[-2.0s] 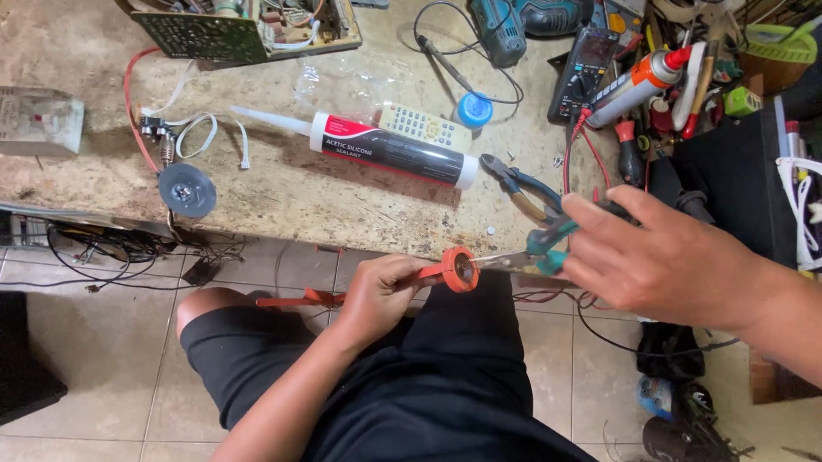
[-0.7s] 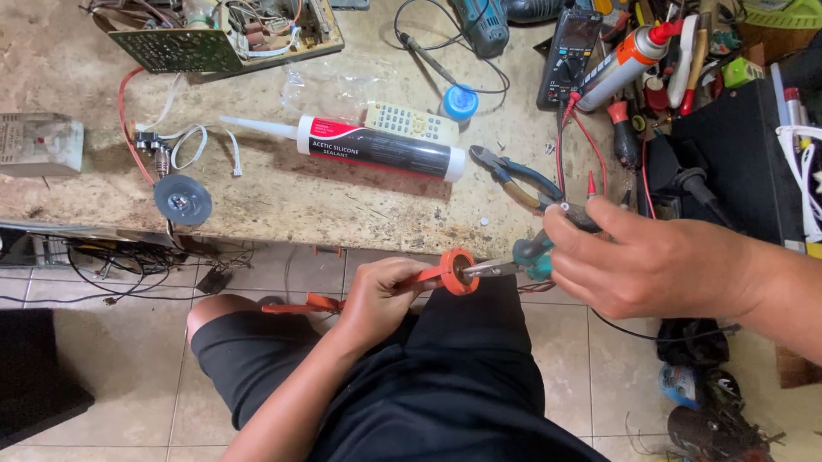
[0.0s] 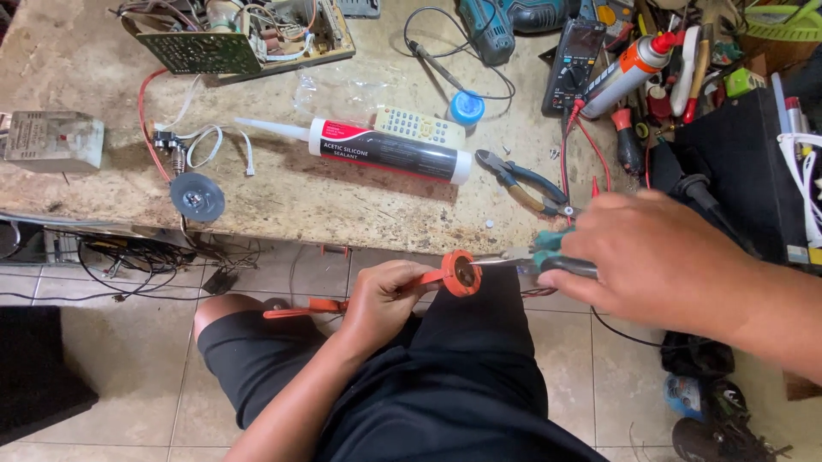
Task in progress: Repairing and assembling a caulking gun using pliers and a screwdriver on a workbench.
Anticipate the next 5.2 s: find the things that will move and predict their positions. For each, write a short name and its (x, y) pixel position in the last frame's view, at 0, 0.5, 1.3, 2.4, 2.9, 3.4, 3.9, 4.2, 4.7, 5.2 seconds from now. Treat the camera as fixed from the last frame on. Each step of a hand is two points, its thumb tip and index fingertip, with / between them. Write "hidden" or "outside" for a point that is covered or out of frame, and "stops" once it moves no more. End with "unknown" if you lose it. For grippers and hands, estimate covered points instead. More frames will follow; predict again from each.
teal-handled needle-nose pliers: (545, 254) (529, 256) (526, 255) (546, 255) (532, 257) (532, 258) (534, 260) (537, 276) stops
right hand: (549, 283)/(582, 274) (557, 261)/(577, 246) (554, 265)/(575, 242) (553, 281)/(600, 270) (568, 268)/(570, 237) (544, 290)/(577, 263) (546, 291)/(590, 258) (545, 281)/(620, 281) (548, 304)/(597, 281) (559, 293)/(600, 280)

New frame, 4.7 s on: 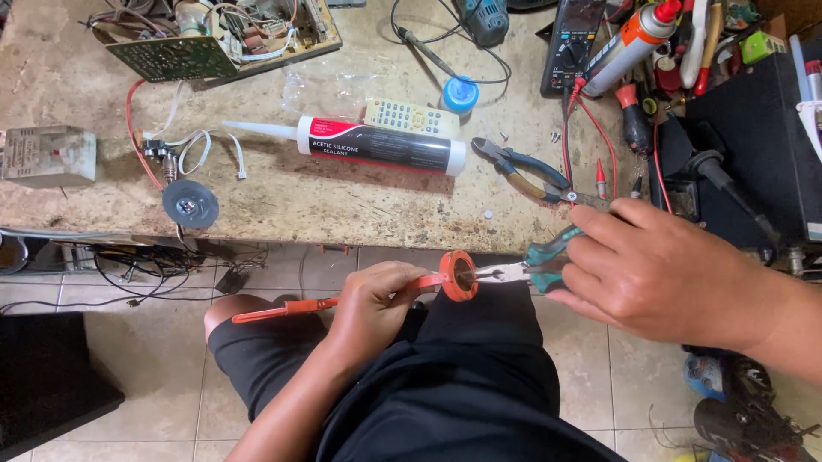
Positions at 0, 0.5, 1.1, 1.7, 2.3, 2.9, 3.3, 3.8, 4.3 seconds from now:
orange caulking gun: (425, 280) (425, 281) (427, 280) (372, 245) (452, 154) (471, 183) (472, 197) (476, 202) (475, 208)
teal-handled needle-nose pliers: (537, 267) (538, 265) (543, 281) (709, 282) (775, 237) (741, 230) (685, 246) (649, 278) (667, 302)
left hand: (428, 284)/(438, 278) (429, 289)/(436, 284) (420, 283)/(436, 281) (494, 272)/(514, 280) (478, 173)/(486, 158) (491, 192)/(472, 194) (497, 201)/(477, 209) (497, 207)/(482, 215) (496, 214)/(485, 221)
right hand: (548, 297)/(598, 272) (556, 286)/(600, 271) (548, 289)/(633, 291) (725, 298)/(751, 316) (763, 292)/outside outside (817, 356)/outside (819, 306)/(787, 253) (814, 326)/(783, 262)

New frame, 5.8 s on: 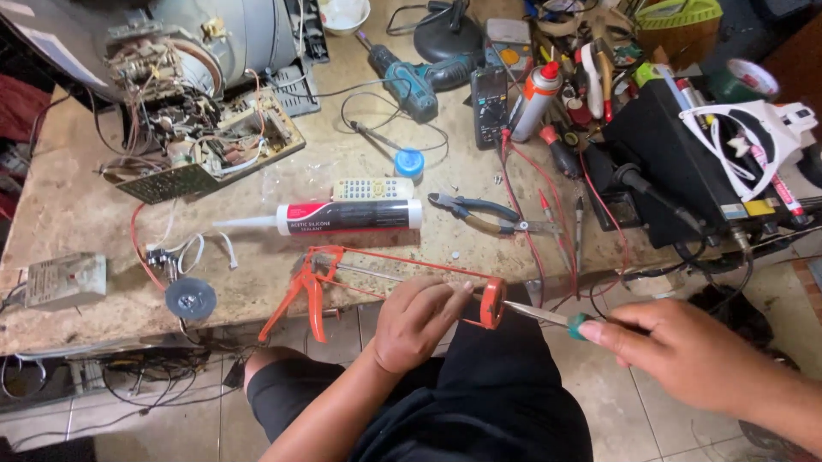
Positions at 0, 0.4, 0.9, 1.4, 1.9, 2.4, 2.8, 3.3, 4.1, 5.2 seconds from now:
orange caulking gun: (372, 275) (366, 276) (361, 270) (359, 260) stops
teal-handled needle-nose pliers: (581, 326) (543, 323) (551, 311) (554, 284) (549, 282) (549, 280) (547, 280) (549, 281) (550, 296) (551, 278)
left hand: (456, 298)/(468, 285) (459, 310)/(455, 290) (442, 286)/(428, 287) (433, 272)/(423, 280) stops
right hand: (587, 325)/(636, 365) (551, 315)/(579, 351) (563, 311)/(594, 352) (554, 307)/(594, 301) (546, 309)/(584, 298) (544, 306)/(586, 297) (545, 310)/(583, 297) (545, 311)/(589, 302) (556, 305)/(611, 319) (556, 294)/(585, 286)

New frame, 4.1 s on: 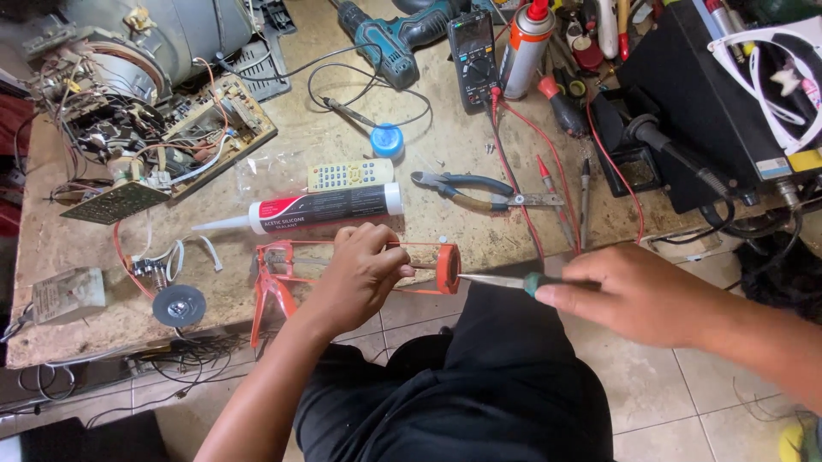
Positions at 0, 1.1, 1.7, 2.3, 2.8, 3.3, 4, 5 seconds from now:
orange caulking gun: (320, 262) (321, 260) (315, 258) (317, 258) (318, 256) (317, 257) (316, 258) (326, 238)
teal-handled needle-nose pliers: (536, 285) (531, 269) (530, 264) (529, 264) (529, 262) (527, 263) (525, 262) (420, 217)
left hand: (412, 266)/(400, 273) (408, 264)/(399, 272) (404, 256)/(394, 263) (399, 255)/(396, 265) (399, 255)/(393, 265) (400, 257)/(394, 264) (399, 256)/(394, 265) (318, 241)/(320, 258)
right hand: (542, 295)/(605, 309) (537, 287)/(571, 276) (530, 297)/(579, 287) (525, 289)/(575, 285) (525, 290)/(575, 286) (525, 290)/(574, 282) (525, 290)/(575, 283) (439, 249)/(499, 212)

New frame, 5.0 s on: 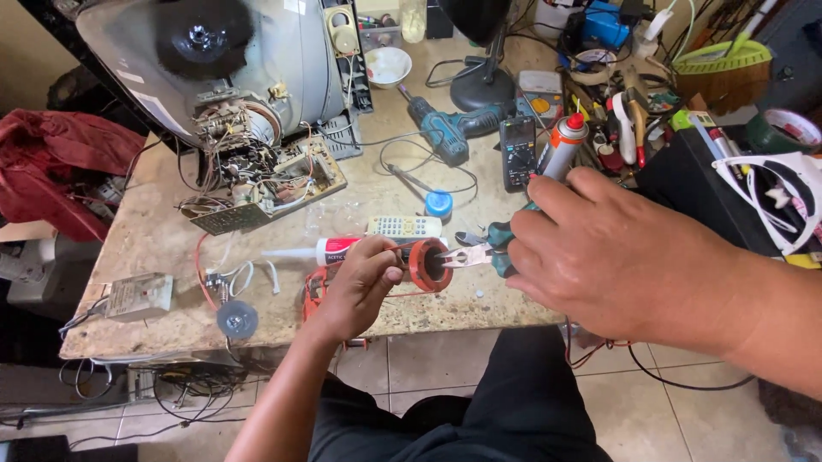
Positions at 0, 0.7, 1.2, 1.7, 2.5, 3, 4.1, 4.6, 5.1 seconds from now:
orange caulking gun: (401, 267) (412, 260) (337, 273) (296, 260) (299, 353) (296, 381) (289, 388) (266, 397) (306, 377)
teal-handled needle-nose pliers: (501, 250) (503, 250) (519, 253) (572, 255) (576, 262) stops
left hand: (398, 267)/(390, 284) (405, 264)/(402, 278) (415, 265)/(407, 279) (250, 233)/(267, 223) (179, 417)/(210, 350) (236, 404)/(235, 385) (244, 407)/(241, 393) (210, 425)/(204, 412) (257, 386)/(261, 385)
right hand: (509, 279)/(559, 255) (517, 274)/(550, 251) (532, 290)/(556, 263) (565, 261)/(591, 264) (381, 397)/(364, 396) (344, 429)/(340, 428) (364, 395)/(320, 422) (376, 377)/(368, 378) (378, 410)/(364, 411)

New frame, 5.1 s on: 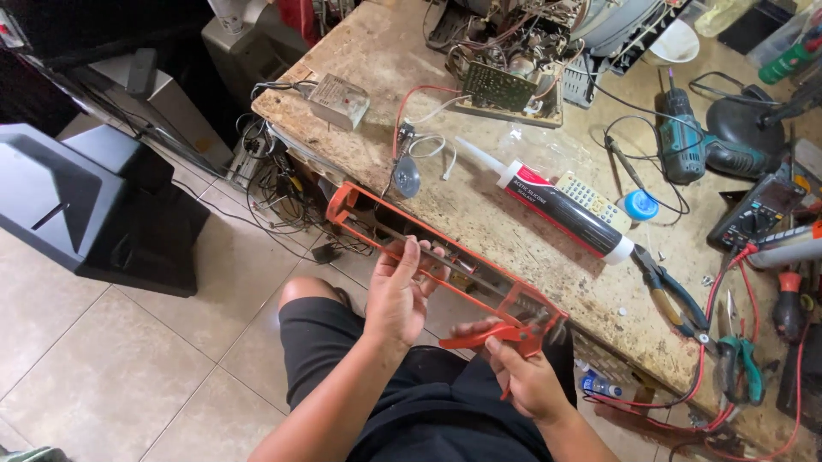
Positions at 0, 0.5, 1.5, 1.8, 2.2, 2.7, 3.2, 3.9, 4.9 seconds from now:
orange caulking gun: (450, 267) (478, 264) (479, 272) (478, 282) (462, 272) (447, 317) (491, 377) (447, 290) (506, 290)
left hand: (412, 244)/(412, 246) (436, 234)/(442, 240) (432, 240)/(435, 240) (430, 251)/(435, 250) (567, 359)/(585, 347) (614, 379)/(609, 390) (744, 394)/(721, 381) (668, 347)/(665, 364) (743, 409)/(727, 418)
right hand: (490, 337)/(472, 328) (507, 341)/(505, 360) (576, 358)/(533, 321) (570, 360)/(534, 328) (542, 360)/(528, 336) (531, 375)/(544, 387) (499, 369)/(496, 385) (562, 370)/(578, 374) (554, 384)/(560, 383)

